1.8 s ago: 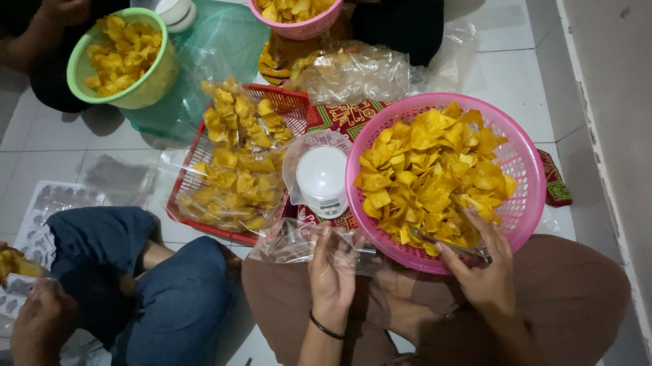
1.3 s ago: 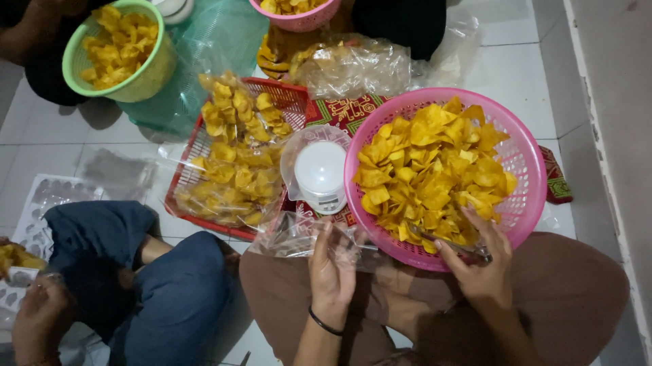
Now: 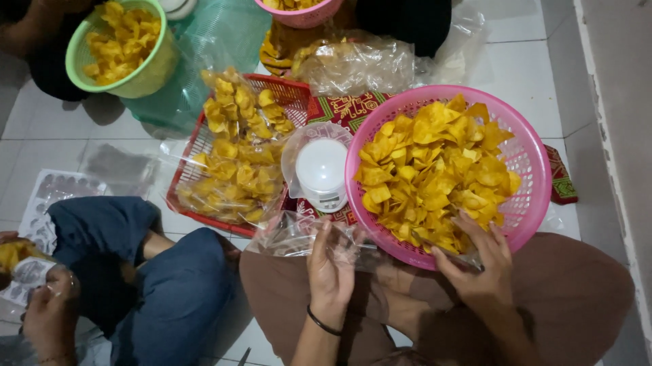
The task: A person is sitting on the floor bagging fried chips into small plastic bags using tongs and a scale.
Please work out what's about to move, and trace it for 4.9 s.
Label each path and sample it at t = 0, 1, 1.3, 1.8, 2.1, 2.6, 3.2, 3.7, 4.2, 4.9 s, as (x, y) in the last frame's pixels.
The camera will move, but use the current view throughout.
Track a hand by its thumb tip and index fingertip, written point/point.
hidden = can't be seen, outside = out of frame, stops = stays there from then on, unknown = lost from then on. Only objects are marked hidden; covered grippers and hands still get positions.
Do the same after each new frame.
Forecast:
metal tongs: (461, 254) (476, 147) (494, 165) (496, 146) (507, 150) (541, 144) (544, 190) (580, 255) (517, 283) (511, 284)
small clear plastic bag: (314, 240) (314, 244) (311, 242) (316, 241) (315, 242) (313, 243) (314, 238) (335, 222) (363, 216) (375, 211)
yellow fried chip: hidden hidden hidden hidden hidden hidden hidden (468, 203) (419, 230) (421, 225)
left hand: (325, 228)/(328, 219) (316, 225)/(316, 215) (312, 223)/(313, 213) (318, 223)/(322, 214) (315, 222)/(317, 213) (313, 222)/(316, 216) (312, 216)/(316, 207) (330, 202)/(332, 193) (353, 199)/(360, 186) (367, 197)/(372, 181)
right hand: (435, 256)/(457, 222) (461, 156)/(472, 129) (481, 171)/(483, 149) (469, 155)/(477, 127) (487, 157)/(490, 143) (526, 158)/(555, 119) (513, 200)/(524, 170) (553, 258)/(561, 233) (488, 289)/(495, 267) (487, 286)/(494, 270)

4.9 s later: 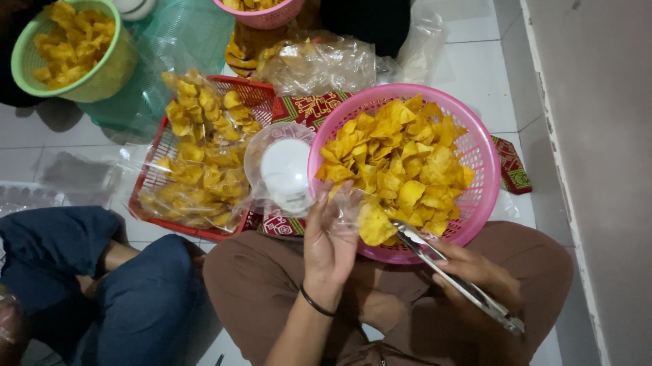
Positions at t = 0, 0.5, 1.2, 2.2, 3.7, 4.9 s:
metal tongs: (456, 277) (437, 281) (411, 271) (480, 204) (435, 142) (428, 163)
small clear plastic bag: (331, 211) (340, 205) (359, 205) (390, 192) (389, 198) (395, 206)
yellow fried chip: (374, 224) (369, 221) (359, 211) (385, 191) (375, 210) (358, 221)
left hand: (321, 198)/(328, 182) (340, 205)/(336, 178) (380, 227)/(398, 212) (327, 256)/(340, 223) (394, 229)/(396, 180) (382, 234)/(383, 192)
right hand: (435, 280)/(440, 264) (416, 280)/(426, 267) (395, 273)/(397, 266) (460, 239)/(437, 176) (432, 186)/(416, 159) (424, 205)/(405, 165)

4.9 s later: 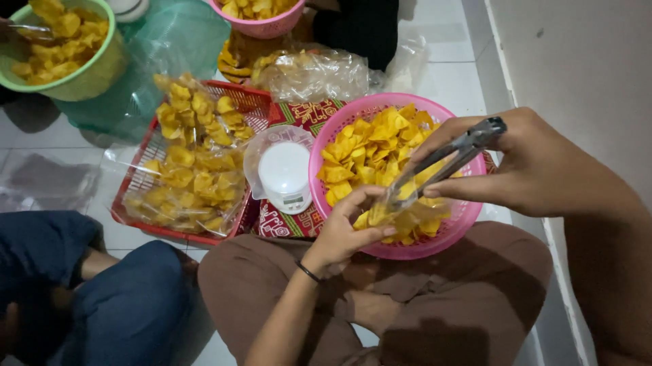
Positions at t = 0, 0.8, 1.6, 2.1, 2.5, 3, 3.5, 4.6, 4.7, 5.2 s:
metal tongs: (444, 163) (414, 187) (404, 286) (413, 283) (406, 275) (406, 273) (400, 273) (401, 263) (401, 262) (408, 260)
small clear plastic bag: (399, 209) (396, 221) (362, 252) (341, 242) (351, 248) (358, 248) (355, 250) (357, 247) (359, 244) (376, 238)
yellow fried chip: (379, 216) (369, 220) (331, 238) (315, 232) (329, 236) (335, 236) (333, 237) (329, 233) (333, 229) (352, 227)
left hand: (387, 236)/(388, 196) (393, 234)/(393, 203) (344, 236)/(344, 214) (318, 228)/(315, 203) (336, 234)/(324, 199) (339, 234)/(337, 207) (341, 239)/(333, 210) (341, 240)/(348, 214) (344, 240)/(352, 217) (343, 243)/(342, 218)
right hand: (440, 200)/(423, 164) (417, 218)/(395, 194) (403, 291)/(411, 279) (418, 311)/(437, 284) (426, 284)/(418, 279) (420, 287)/(412, 278) (421, 285)/(408, 277) (415, 279)/(411, 267) (413, 276)/(410, 264) (425, 274)/(420, 262)

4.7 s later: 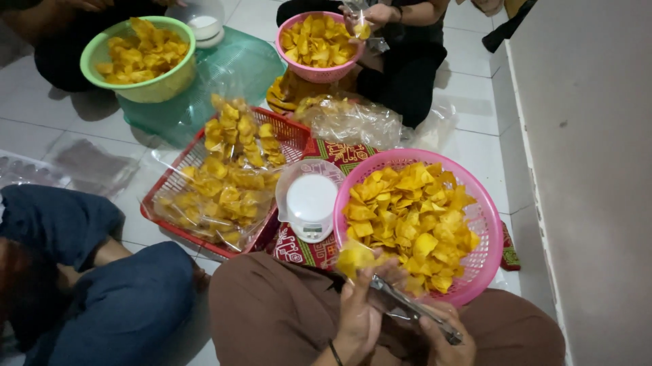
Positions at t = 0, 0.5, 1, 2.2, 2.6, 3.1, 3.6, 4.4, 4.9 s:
metal tongs: (413, 307) (420, 308) (429, 326) (479, 263) (441, 258) (483, 250) (428, 274) (539, 274) (517, 272)
small clear plastic bag: (379, 279) (396, 276) (395, 304) (336, 264) (333, 263) (333, 259) (333, 258) (336, 260) (345, 264)
yellow fried chip: (357, 258) (374, 260) hidden (320, 284) (319, 284) (320, 283) (321, 282) (323, 282) (329, 283)
left hand: (367, 270)/(376, 251) (364, 274)/(364, 250) (381, 302)/(387, 266) (343, 285)/(325, 254) (343, 285)/(325, 256) (342, 286)/(323, 255) (345, 282)/(326, 255) (348, 282)/(330, 257) (353, 286)/(337, 255)
right hand: (424, 324)/(422, 312) (436, 325)/(432, 312) (434, 345)/(441, 326) (456, 268)/(486, 250) (413, 264)/(440, 230) (454, 243)/(463, 231) (406, 280)/(427, 240) (512, 266)/(525, 256) (493, 266)/(503, 256)

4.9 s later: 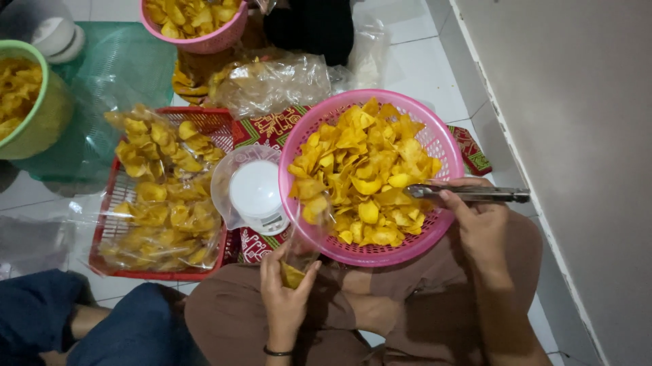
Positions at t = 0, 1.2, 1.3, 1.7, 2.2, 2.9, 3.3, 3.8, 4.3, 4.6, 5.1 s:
metal tongs: (469, 193) (446, 200) (440, 204) (463, 218) (463, 178) (412, 203) (418, 182) (406, 136) (407, 138) (430, 165) (357, 228)
small clear plastic bag: (302, 249) (339, 241) (338, 241) (338, 243) (275, 248) (285, 247) (282, 248) (280, 251) (281, 252) (282, 254) (277, 254)
yellow fried chip: (291, 274) (311, 271) (315, 271) (314, 272) hidden hidden hidden hidden hidden hidden hidden
left hand: (317, 266)/(290, 244) (337, 266)/(308, 239) (340, 267)/(311, 239) (340, 270)/(312, 239) (308, 271)/(277, 245) (315, 270)/(283, 246) (311, 270)/(279, 247) (309, 272)/(276, 250) (310, 274)/(279, 252) (308, 274)/(279, 252) (301, 272)/(272, 253)
right hand: (444, 195)/(452, 181) (420, 211)/(424, 194) (411, 218)/(417, 200) (421, 236)/(432, 206) (433, 191)/(462, 149) (386, 209)/(393, 169) (390, 188)/(397, 165) (383, 143)/(398, 121) (387, 142)/(392, 130) (400, 183)/(415, 143) (329, 249)/(330, 194)

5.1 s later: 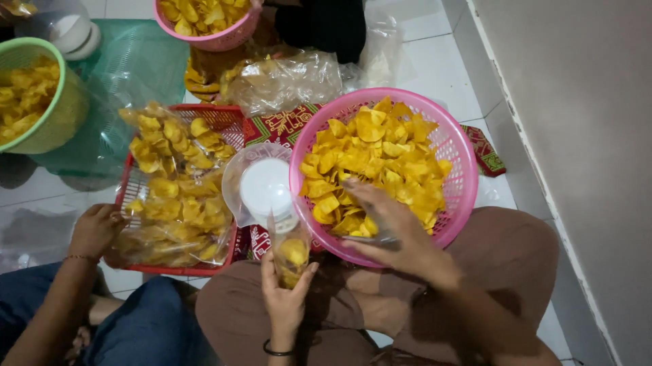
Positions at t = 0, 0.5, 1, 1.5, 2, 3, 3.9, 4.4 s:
metal tongs: (373, 226) (394, 198) (445, 182) (430, 204) (418, 203) (442, 223) (473, 221) (519, 204)
small clear plastic bag: (290, 249) (287, 249) (289, 248) (291, 247) (299, 245) (305, 242) (340, 237) (324, 239)
left hand: (314, 268)/(286, 248) (311, 268)/(281, 246) (312, 268)/(281, 247) (314, 268)/(285, 246) (316, 266)/(285, 245) (319, 264)/(288, 241) (336, 258)/(302, 232) (327, 262)/(295, 234)
right hand: (344, 246)/(347, 190) (366, 207)/(377, 172) (419, 185)/(430, 167) (399, 217)/(412, 187) (390, 211)/(401, 190) (413, 232)/(419, 205) (434, 230)/(441, 208) (478, 214)/(492, 185)

